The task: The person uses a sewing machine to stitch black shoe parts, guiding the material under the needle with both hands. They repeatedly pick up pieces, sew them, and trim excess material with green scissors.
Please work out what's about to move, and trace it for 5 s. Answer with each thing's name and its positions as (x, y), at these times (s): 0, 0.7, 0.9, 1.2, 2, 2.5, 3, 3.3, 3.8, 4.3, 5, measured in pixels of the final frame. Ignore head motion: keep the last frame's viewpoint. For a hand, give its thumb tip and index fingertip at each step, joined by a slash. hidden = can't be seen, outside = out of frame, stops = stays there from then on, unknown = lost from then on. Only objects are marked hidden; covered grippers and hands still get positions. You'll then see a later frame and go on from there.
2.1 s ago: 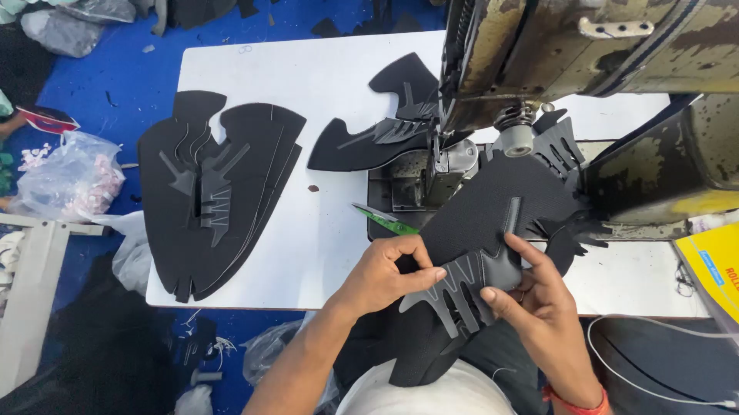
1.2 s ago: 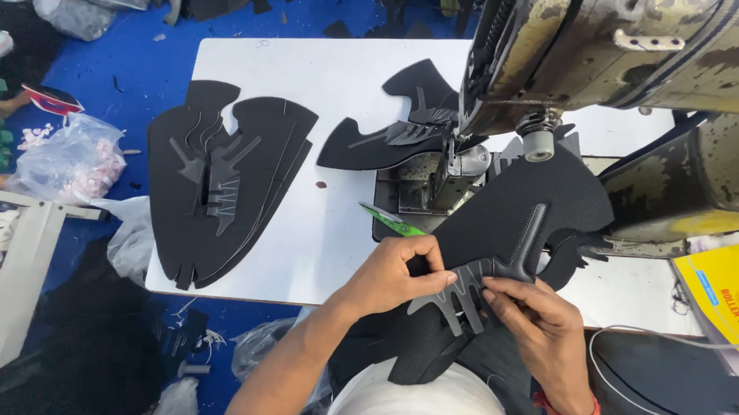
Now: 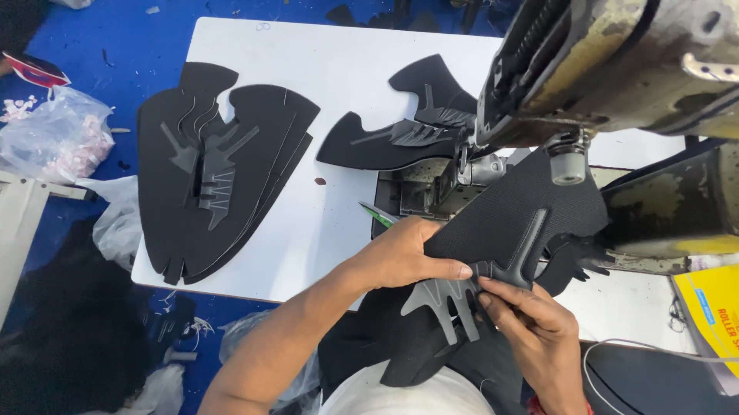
black shoe upper with grey overlay: (473, 263) (424, 236) (425, 218) (426, 201) (425, 193) stops
left hand: (466, 275)/(467, 250) (431, 215)/(427, 209) (431, 192)/(429, 188) (434, 170)/(434, 166) (435, 184)/(420, 100) (442, 193)/(430, 123) (440, 188)/(427, 125) (435, 181)/(427, 127) (429, 179)/(428, 126) (449, 182)/(428, 129) (450, 191)/(428, 128)
right hand: (488, 305)/(485, 282) (446, 259)/(452, 236) (449, 236)/(453, 212) (454, 207)/(455, 184) (472, 203)/(470, 179) (458, 178)/(458, 157) (466, 202)/(461, 175) (462, 186)/(462, 166) (461, 189)/(459, 174) (457, 189)/(454, 175) (470, 200)/(474, 172)

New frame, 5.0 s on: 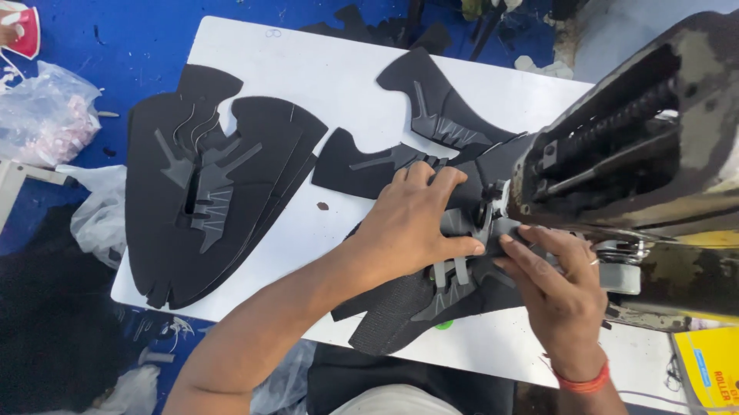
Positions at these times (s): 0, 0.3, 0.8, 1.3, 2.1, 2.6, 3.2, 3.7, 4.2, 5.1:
black shoe upper with grey overlay: (446, 251) (448, 248) (452, 238) (455, 226) (475, 222) (468, 224) (465, 224) (465, 220) (476, 235) (476, 235)
second black shoe upper with grey overlay: (412, 142) (412, 142) (412, 142) (412, 142) (412, 142) (412, 142) (412, 142) (412, 142) (412, 142) (347, 295)
green scissors: (443, 324) (443, 324) (443, 324) (443, 324) (443, 324) (443, 324) (443, 324) (443, 324) (443, 324) (410, 298)
left hand: (478, 253)/(458, 179) (478, 256)/(458, 178) (479, 240)/(462, 164) (476, 239)/(468, 152) (455, 245)/(457, 222) (469, 254)/(469, 246) (463, 251)/(464, 239) (466, 246)/(467, 234) (391, 232)/(379, 207) (389, 241)/(391, 252)
right hand: (497, 264)/(506, 239) (498, 265)/(504, 239) (504, 248)/(508, 222) (507, 239)/(513, 217) (542, 286)/(540, 266) (539, 260)/(519, 224) (536, 252)/(504, 221) (538, 245)/(507, 215) (433, 356)/(433, 335) (424, 315)/(444, 276)

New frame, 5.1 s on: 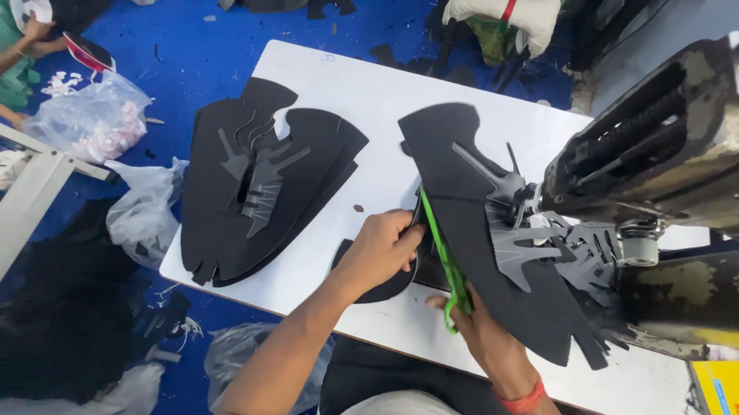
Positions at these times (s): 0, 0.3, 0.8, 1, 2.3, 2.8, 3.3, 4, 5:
black shoe upper with grey overlay: (499, 231) (499, 231) (515, 244) (514, 229) (503, 215) (498, 220) (494, 228) (495, 233) (492, 223)
second black shoe upper with grey overlay: (379, 277) (397, 204) hidden hidden hidden hidden hidden hidden hidden
green scissors: (446, 265) (448, 285) (482, 294) stops
left hand: (422, 228)/(421, 240) (394, 154)/(390, 144) (494, 200)/(498, 168) (500, 218)/(483, 170) (527, 181)/(539, 174) (559, 185)/(580, 165) (560, 168)/(561, 149) (506, 243)/(509, 184) (497, 231)/(503, 186)
right hand: (445, 306)/(466, 270) (454, 322)/(464, 308) (492, 363)/(495, 340) (569, 310)/(569, 293) (525, 257)/(523, 221) (519, 259)/(516, 223) (517, 259)/(517, 227) (534, 247)/(527, 229) (523, 247)/(520, 220)

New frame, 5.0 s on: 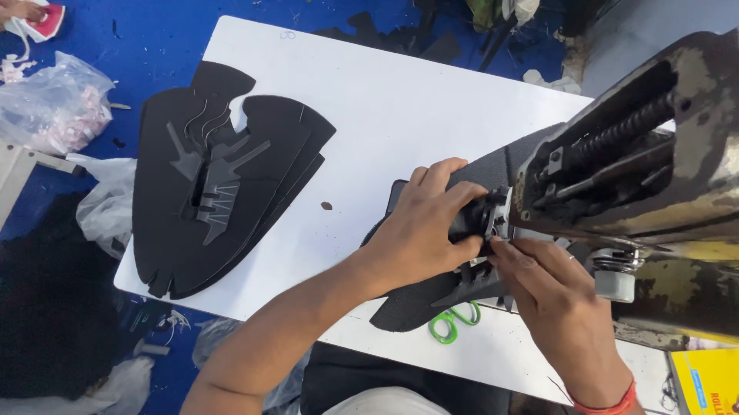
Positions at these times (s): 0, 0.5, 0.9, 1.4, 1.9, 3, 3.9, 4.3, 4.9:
black shoe upper with grey overlay: (464, 242) (462, 244) (465, 245) (467, 248) (467, 248) (468, 242) (468, 236) (473, 234) (491, 240)
left hand: (472, 246)/(480, 195) (464, 232)/(480, 200) (468, 233)/(480, 200) (486, 247)/(479, 203) (484, 245)/(478, 203) (479, 250)/(491, 187) (476, 245)/(499, 181) (477, 241)/(503, 177) (476, 245)/(467, 224)
right hand: (499, 269)/(496, 239) (498, 265)/(495, 243) (496, 257)/(498, 244) (494, 259)/(497, 247) (526, 275)/(520, 256) (528, 273)/(512, 240) (524, 268)/(515, 233) (496, 296)/(497, 271) (560, 292)/(562, 298)

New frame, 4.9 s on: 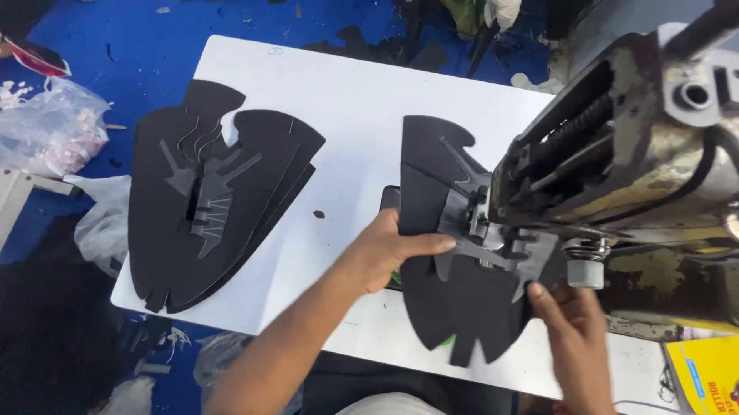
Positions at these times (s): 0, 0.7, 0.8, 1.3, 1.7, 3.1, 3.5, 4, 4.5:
black shoe upper with grey overlay: (468, 240) (447, 239) (447, 238) (450, 234) (450, 227) (445, 230) (442, 229) (474, 226) (472, 225)
left hand: (447, 243)/(441, 225) (442, 249)/(445, 239) (440, 249)/(443, 238) (446, 245)/(450, 235) (447, 242)/(449, 229) (464, 259)/(468, 260) (463, 253)/(463, 251) (454, 219)/(456, 187) (465, 200)/(478, 169)
right hand: (538, 287)/(542, 293) (509, 269)/(475, 231) (509, 269)/(476, 231) (513, 265)/(477, 226) (506, 262)/(477, 224) (584, 248)/(592, 244) (575, 245)/(584, 237) (486, 335)/(493, 316) (421, 339)/(427, 314)

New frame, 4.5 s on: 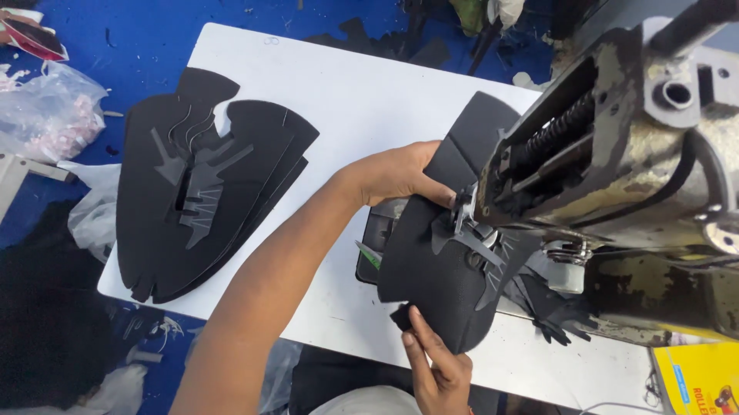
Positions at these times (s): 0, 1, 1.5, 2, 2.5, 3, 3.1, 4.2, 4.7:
black shoe upper with grey overlay: (462, 225) (445, 250) (438, 246) (440, 247) (439, 248) (439, 248) (441, 248) (446, 254) (442, 243)
left hand: (455, 200)/(470, 168) (440, 246)/(430, 192) (438, 249)/(436, 198) (436, 243)/(436, 200) (437, 241)/(436, 202) (448, 249)/(434, 199) (448, 248)/(434, 199) (450, 261)/(433, 202) (448, 250)/(446, 191)
right hand: (408, 339)/(414, 313) (465, 262)/(467, 237) (465, 268)/(461, 251) (463, 268)/(462, 252) (459, 265)/(459, 251) (465, 271)/(454, 251) (464, 271)/(453, 251) (497, 273)/(473, 247) (502, 266)/(474, 238)

